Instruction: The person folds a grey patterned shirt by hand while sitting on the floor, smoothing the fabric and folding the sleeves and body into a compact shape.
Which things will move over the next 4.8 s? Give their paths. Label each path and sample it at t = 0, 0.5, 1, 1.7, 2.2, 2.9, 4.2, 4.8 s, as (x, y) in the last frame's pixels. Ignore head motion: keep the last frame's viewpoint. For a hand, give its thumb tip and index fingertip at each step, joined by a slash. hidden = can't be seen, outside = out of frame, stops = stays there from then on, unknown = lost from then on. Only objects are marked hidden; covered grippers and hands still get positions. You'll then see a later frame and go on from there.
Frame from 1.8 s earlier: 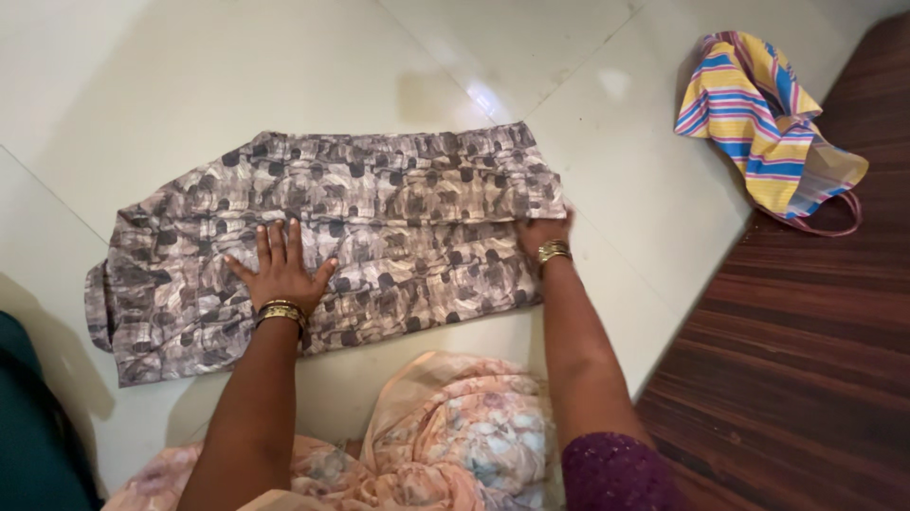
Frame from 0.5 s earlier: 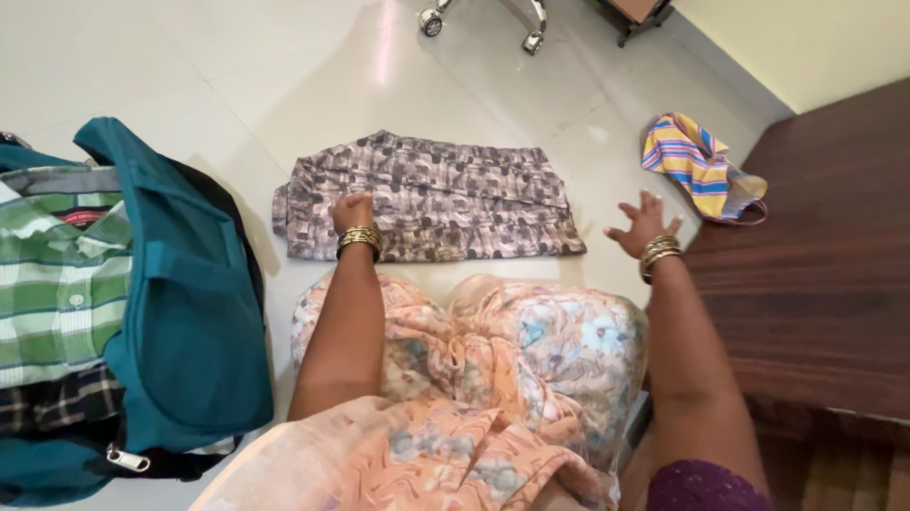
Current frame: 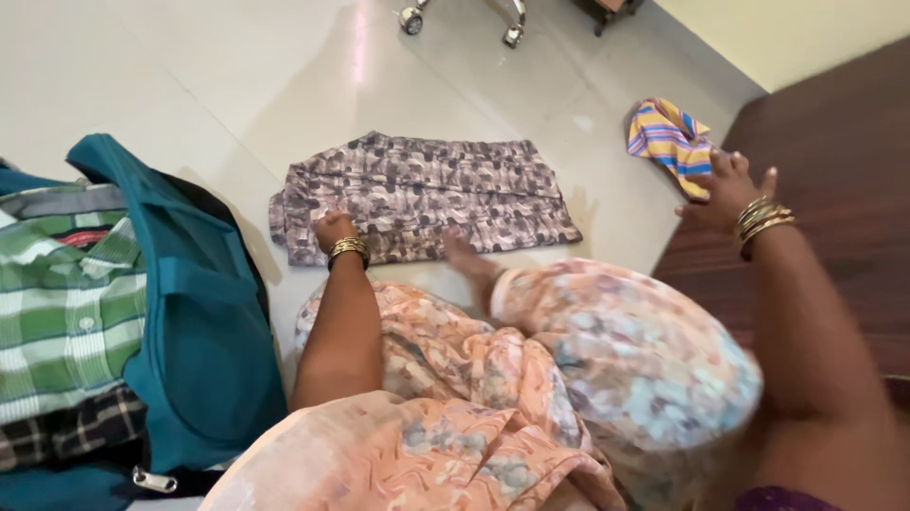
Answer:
left hand: (336, 214)/(339, 218) (384, 194)/(380, 192) (360, 182)/(355, 176) (346, 178)/(329, 164) (323, 173)/(313, 161) (330, 170)/(323, 159) (382, 191)/(383, 181) (381, 161)/(381, 154)
right hand: (677, 216)/(690, 179) (605, 168)/(607, 145) (483, 173)/(481, 156) (417, 177)/(415, 158) (547, 158)/(540, 141) (521, 152)/(521, 144) (538, 204)/(537, 199) (541, 164)/(537, 158)

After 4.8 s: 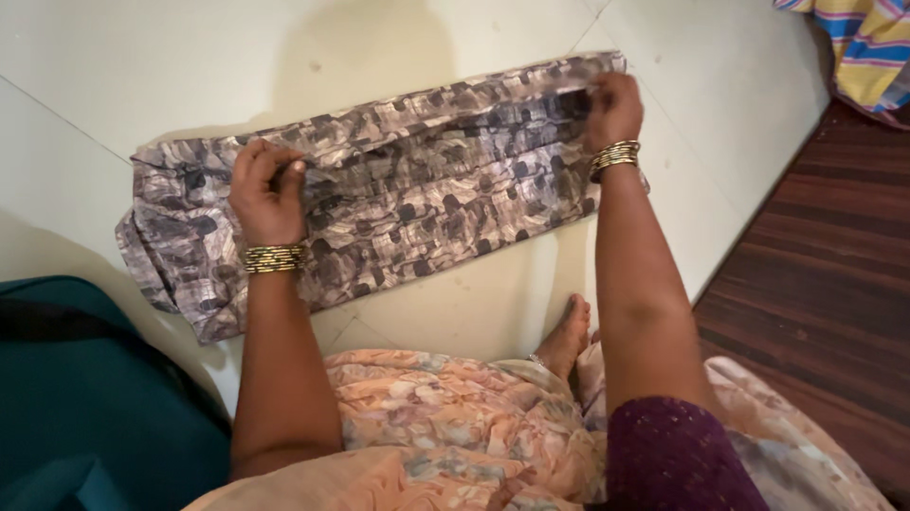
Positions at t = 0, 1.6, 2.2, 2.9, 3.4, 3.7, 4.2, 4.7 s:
grey patterned shirt: (384, 196) (393, 196) (393, 201) (404, 182) (405, 184) (404, 185) (404, 185) (399, 195)
left hand: (296, 165)/(291, 156) (377, 199)/(334, 141) (370, 219)/(344, 162) (340, 209)/(322, 198) (353, 225)/(327, 195) (355, 224)/(320, 189) (340, 218)/(318, 192) (343, 218)/(325, 203)
right hand: (602, 94)/(597, 83) (564, 103)/(582, 72) (381, 197)/(385, 152) (432, 235)/(447, 190) (419, 255)/(424, 210) (424, 263)/(426, 213) (576, 201)/(580, 181) (603, 195)/(614, 173)

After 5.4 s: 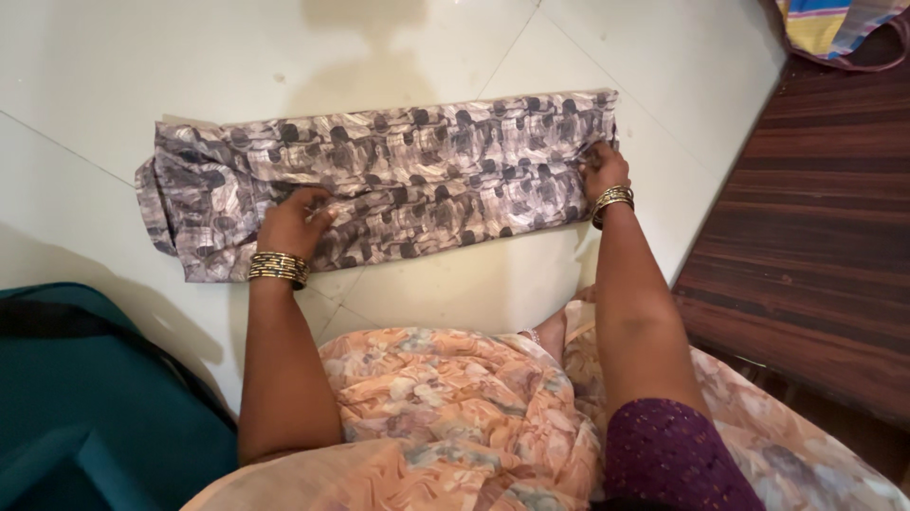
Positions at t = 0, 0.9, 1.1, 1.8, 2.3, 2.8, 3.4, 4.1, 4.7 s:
left hand: (334, 214)/(324, 196) (338, 242)/(345, 212) (340, 237)/(342, 216) (322, 181)/(310, 174) (398, 229)/(379, 166) (397, 242)/(372, 172) (391, 258)/(367, 172) (386, 253)/(353, 169) (387, 244)/(357, 176)
right hand: (583, 168)/(586, 156) (588, 191)/(598, 165) (587, 192)/(594, 174) (592, 137)/(605, 123) (402, 233)/(403, 195) (552, 180)/(579, 150) (547, 179)/(565, 146) (408, 182)/(406, 161) (575, 168)/(614, 158)

